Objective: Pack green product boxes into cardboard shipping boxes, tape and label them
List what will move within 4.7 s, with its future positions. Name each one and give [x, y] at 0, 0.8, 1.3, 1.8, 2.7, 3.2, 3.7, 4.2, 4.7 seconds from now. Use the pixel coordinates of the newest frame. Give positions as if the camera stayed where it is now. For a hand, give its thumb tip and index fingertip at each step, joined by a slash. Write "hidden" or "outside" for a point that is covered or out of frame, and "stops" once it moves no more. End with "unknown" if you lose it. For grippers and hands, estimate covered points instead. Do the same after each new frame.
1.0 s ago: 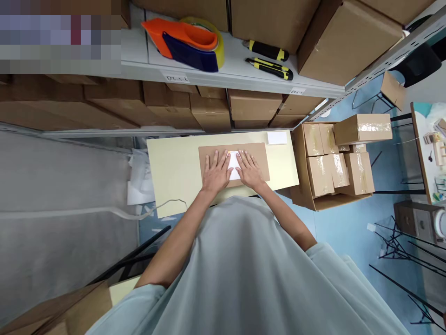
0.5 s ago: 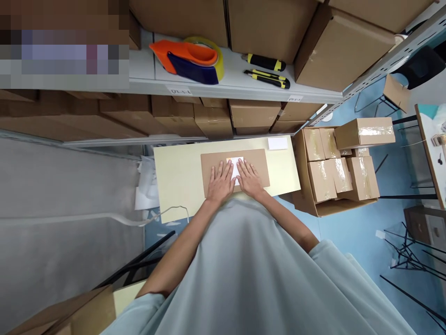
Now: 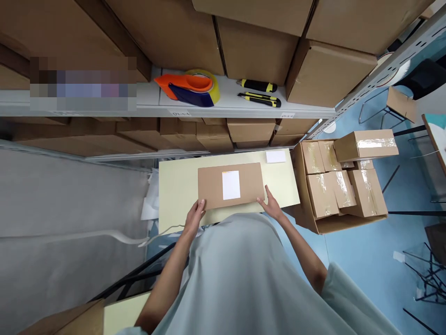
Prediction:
sealed brown shipping box: [231, 185] [236, 191] [236, 190] [269, 204] [319, 156] [321, 145] [325, 144] [321, 150] [321, 150]
left hand: [203, 198]/[203, 197] [215, 191]/[210, 193] [217, 193]/[211, 191] unknown
right hand: [258, 197]/[266, 183] [265, 183]/[267, 175] [265, 183]/[268, 185] [307, 221]/[305, 216] [361, 155]/[359, 150] [353, 146]/[352, 141] [354, 152]/[354, 147] [301, 177]/[297, 168] [190, 287]/[187, 268]

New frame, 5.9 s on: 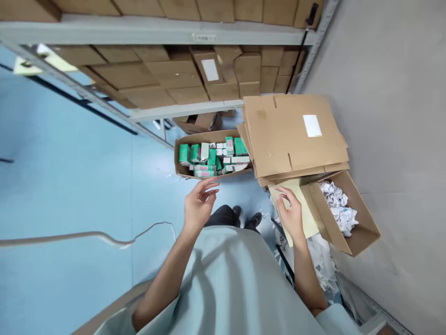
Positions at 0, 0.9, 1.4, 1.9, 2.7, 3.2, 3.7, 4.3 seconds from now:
green product box with pink picture: hidden [209, 158] [209, 158] [209, 158] [207, 158] [208, 160] [203, 153] [171, 150]
left hand: [214, 192]/[215, 179] [140, 161]/[147, 156] [170, 155]/[173, 156] unknown
right hand: [277, 194]/[274, 188] [151, 134]/[158, 137] [171, 134]/[177, 137] [198, 153]/[200, 153] [203, 154]/[206, 150] [203, 154]/[208, 150] [200, 149]/[206, 145] [154, 144]/[172, 137]

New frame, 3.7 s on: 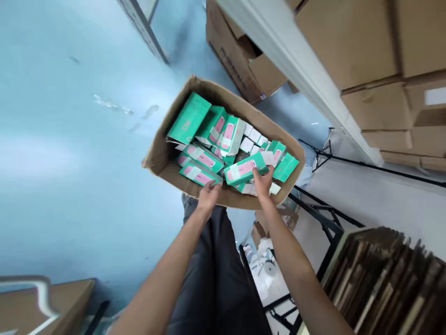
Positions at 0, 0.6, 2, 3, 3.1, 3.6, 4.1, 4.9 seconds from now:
green product box with pink picture: [247, 168] [286, 317] outside outside outside hidden outside outside
left hand: [224, 183]/[219, 181] [254, 317]/[260, 292] outside outside outside outside outside outside
right hand: [254, 168]/[265, 163] outside unknown

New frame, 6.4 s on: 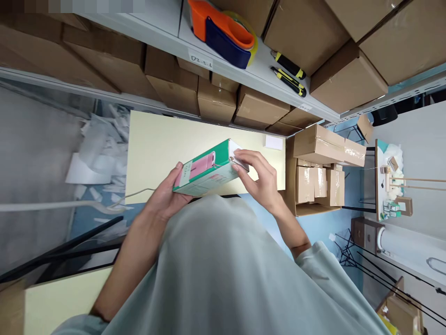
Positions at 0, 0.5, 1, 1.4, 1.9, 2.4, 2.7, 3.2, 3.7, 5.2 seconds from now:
green product box with pink picture: [208, 169] [217, 162] [225, 159] [221, 160] [216, 162] [214, 158] [220, 163] [216, 161] [220, 161] [213, 161]
left hand: [182, 162]/[200, 166] [189, 158]/[206, 161] [225, 183]/[218, 172] [221, 182]/[211, 171] [206, 184]/[200, 177] [214, 181]/[201, 171] [210, 183]/[207, 170] [213, 182]/[206, 171] [213, 185]/[208, 171] [213, 180]/[201, 167]
right hand: [236, 167]/[227, 153] [240, 159]/[237, 146] [230, 134]/[232, 134] [218, 144]/[230, 139] [221, 145]/[227, 141] [212, 150]/[227, 134] [222, 152]/[230, 139] [218, 153]/[230, 133] [221, 153]/[233, 135] [214, 159]/[230, 139]

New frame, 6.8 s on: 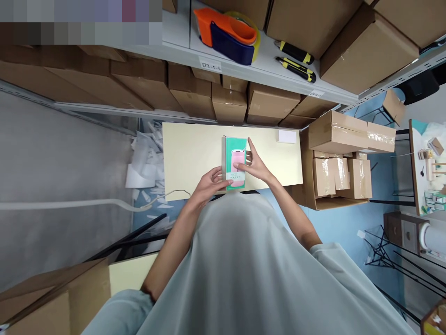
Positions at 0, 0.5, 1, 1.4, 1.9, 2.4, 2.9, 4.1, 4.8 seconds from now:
green product box with pink picture: [234, 163] [235, 161] [225, 185] [227, 174] [228, 155] [210, 162] [185, 146] [175, 152] [175, 152]
left hand: [235, 181]/[229, 167] [215, 167]/[220, 165] [208, 163]/[218, 165] [199, 157]/[208, 159] [208, 168]/[217, 172] [190, 174]/[201, 177] [166, 162]/[180, 161] [115, 328]/[113, 331] outside
right hand: [233, 162]/[247, 137] [234, 166]/[239, 150] [225, 203]/[226, 197] [229, 187]/[230, 177] [234, 133]/[240, 138] [204, 138]/[215, 142] [160, 124]/[173, 121] [136, 253]/[146, 238] outside

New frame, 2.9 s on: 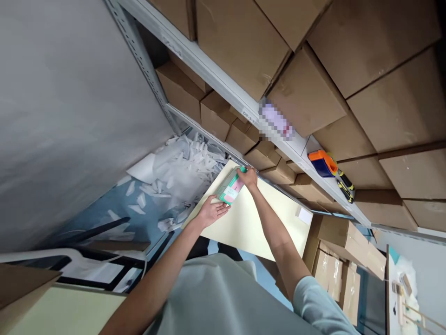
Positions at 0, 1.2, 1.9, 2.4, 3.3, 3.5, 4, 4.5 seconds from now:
left hand: [218, 196]/[225, 199] outside unknown
right hand: [237, 169]/[243, 169] [183, 310]/[183, 286] unknown

